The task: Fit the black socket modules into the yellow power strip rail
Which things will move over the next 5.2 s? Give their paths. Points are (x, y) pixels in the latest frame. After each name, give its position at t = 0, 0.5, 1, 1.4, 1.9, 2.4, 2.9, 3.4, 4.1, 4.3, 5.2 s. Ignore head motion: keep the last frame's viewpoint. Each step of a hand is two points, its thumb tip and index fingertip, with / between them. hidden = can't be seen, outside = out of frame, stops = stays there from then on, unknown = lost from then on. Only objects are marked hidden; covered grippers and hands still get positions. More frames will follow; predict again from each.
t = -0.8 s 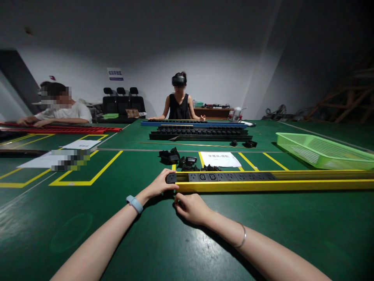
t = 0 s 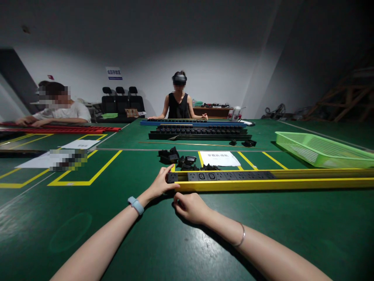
black socket module with slotted outlet: (172, 178) (176, 177) (178, 176) (179, 176) (179, 175) (179, 175) (181, 175) (183, 175) stops
left hand: (179, 186)/(175, 164) (179, 185)/(174, 164) (179, 183)/(174, 166) (180, 183)/(175, 168) (179, 183)/(173, 184) (179, 183)/(174, 184) (179, 183)/(175, 182) (179, 183)/(174, 180) stops
right hand: (177, 206)/(176, 204) (177, 206)/(176, 204) (177, 205)/(176, 204) (177, 206)/(176, 204) (177, 205)/(176, 204) (177, 205)/(176, 204) (177, 205)/(176, 204) (181, 197)/(177, 191) (180, 195)/(172, 186) (180, 192)/(173, 187) (178, 191)/(175, 188)

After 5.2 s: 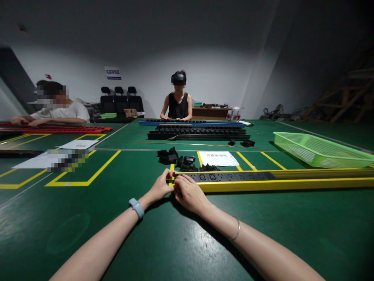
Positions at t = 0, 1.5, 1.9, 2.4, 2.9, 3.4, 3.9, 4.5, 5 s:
black socket module with slotted outlet: (184, 176) (194, 176) (197, 177) hidden hidden hidden hidden hidden hidden
black socket module with ringed outlet: hidden hidden hidden hidden (162, 161) (161, 166) (161, 168) (170, 178) (169, 174)
row of black socket modules: (232, 176) (242, 177) stops
left hand: (177, 187)/(172, 179) (181, 186)/(172, 179) (172, 171)/(172, 168) (171, 172)/(168, 158) (167, 169)/(165, 158) (163, 169)/(162, 165) (168, 166)/(166, 164) (170, 170)/(173, 169) (171, 180)/(173, 168)
right hand: (177, 191)/(174, 188) (177, 190)/(182, 184) (178, 191)/(181, 180) (179, 187)/(182, 188) stops

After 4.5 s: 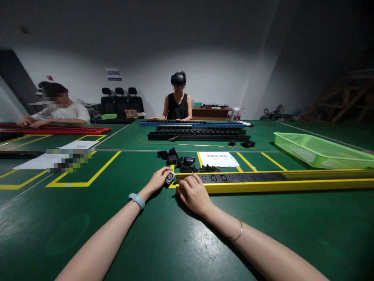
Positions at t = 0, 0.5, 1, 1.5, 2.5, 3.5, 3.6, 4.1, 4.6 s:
left hand: (170, 171)/(173, 170) (171, 181)/(173, 168) (170, 188)/(172, 173) (173, 190)/(174, 176) stops
right hand: (180, 190)/(180, 187) (181, 190)/(180, 187) (180, 199)/(175, 199) (178, 207)/(177, 208) (179, 206)/(178, 208) (179, 205)/(177, 206) stops

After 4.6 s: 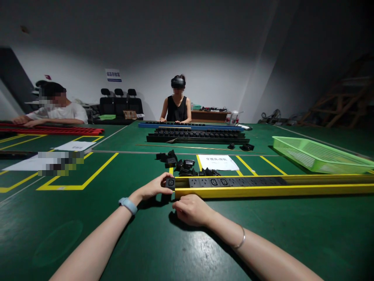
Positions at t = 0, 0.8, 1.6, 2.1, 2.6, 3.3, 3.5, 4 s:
black socket module with ringed outlet: (170, 183) (174, 183) (183, 183) stops
left hand: (172, 194)/(174, 179) (170, 186)/(171, 178) (180, 184)/(173, 183) (182, 185)/(175, 182) (178, 183)/(174, 190) (178, 192)/(178, 195) (175, 190)/(177, 194) (180, 196)/(182, 179)
right hand: (178, 210)/(176, 211) (179, 209)/(176, 210) (178, 210)/(175, 210) (177, 209)/(175, 210) (183, 193)/(180, 185) (183, 200)/(172, 187) stops

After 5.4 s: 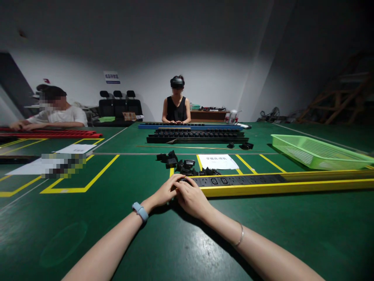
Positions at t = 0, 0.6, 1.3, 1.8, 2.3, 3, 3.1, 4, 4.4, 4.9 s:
black socket module with slotted outlet: (196, 182) (196, 182) (201, 181) (205, 181) stops
black socket module with ringed outlet: (185, 181) (187, 181) hidden hidden (195, 182) stops
black socket module with slotted outlet: hidden hidden hidden hidden hidden hidden hidden (165, 175) (168, 177) (171, 186)
row of black socket modules: (243, 180) (244, 180) (249, 179) (253, 179) stops
left hand: (181, 189)/(186, 177) (181, 189)/(185, 177) (182, 189)/(185, 178) (180, 184)/(185, 177) (174, 169)/(184, 174) (171, 173)/(173, 170) (175, 176)/(178, 172) (171, 174)/(174, 173) (172, 179)/(172, 172) (173, 193)/(175, 177)
right hand: (180, 194)/(172, 185) (180, 194)/(173, 185) (180, 194)/(177, 184) (181, 194)/(181, 183) (176, 207)/(171, 206) (178, 210)/(175, 210) (177, 213)/(175, 214) stops

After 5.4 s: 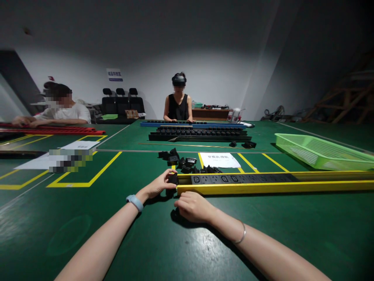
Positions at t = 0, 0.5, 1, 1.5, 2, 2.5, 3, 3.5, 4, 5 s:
black socket module with slotted outlet: (172, 180) (172, 180) (172, 180) (172, 180) (174, 180) (175, 180) (175, 181) (177, 180) (182, 180) (187, 179)
left hand: (177, 187)/(177, 173) (176, 188)/(177, 174) (177, 188)/(177, 176) (177, 189)/(177, 176) (177, 187)/(179, 173) (176, 184)/(172, 175) (173, 173)/(170, 177) (174, 179)/(171, 177) (178, 178)/(174, 180) (178, 180)/(179, 174)
right hand: (180, 207)/(178, 209) (180, 207)/(178, 209) (180, 207)/(178, 209) (180, 207)/(178, 209) (180, 207)/(178, 209) (180, 207)/(178, 209) (180, 207)/(178, 208) (180, 207)/(178, 209) (181, 207)/(178, 208) (182, 193)/(177, 184)

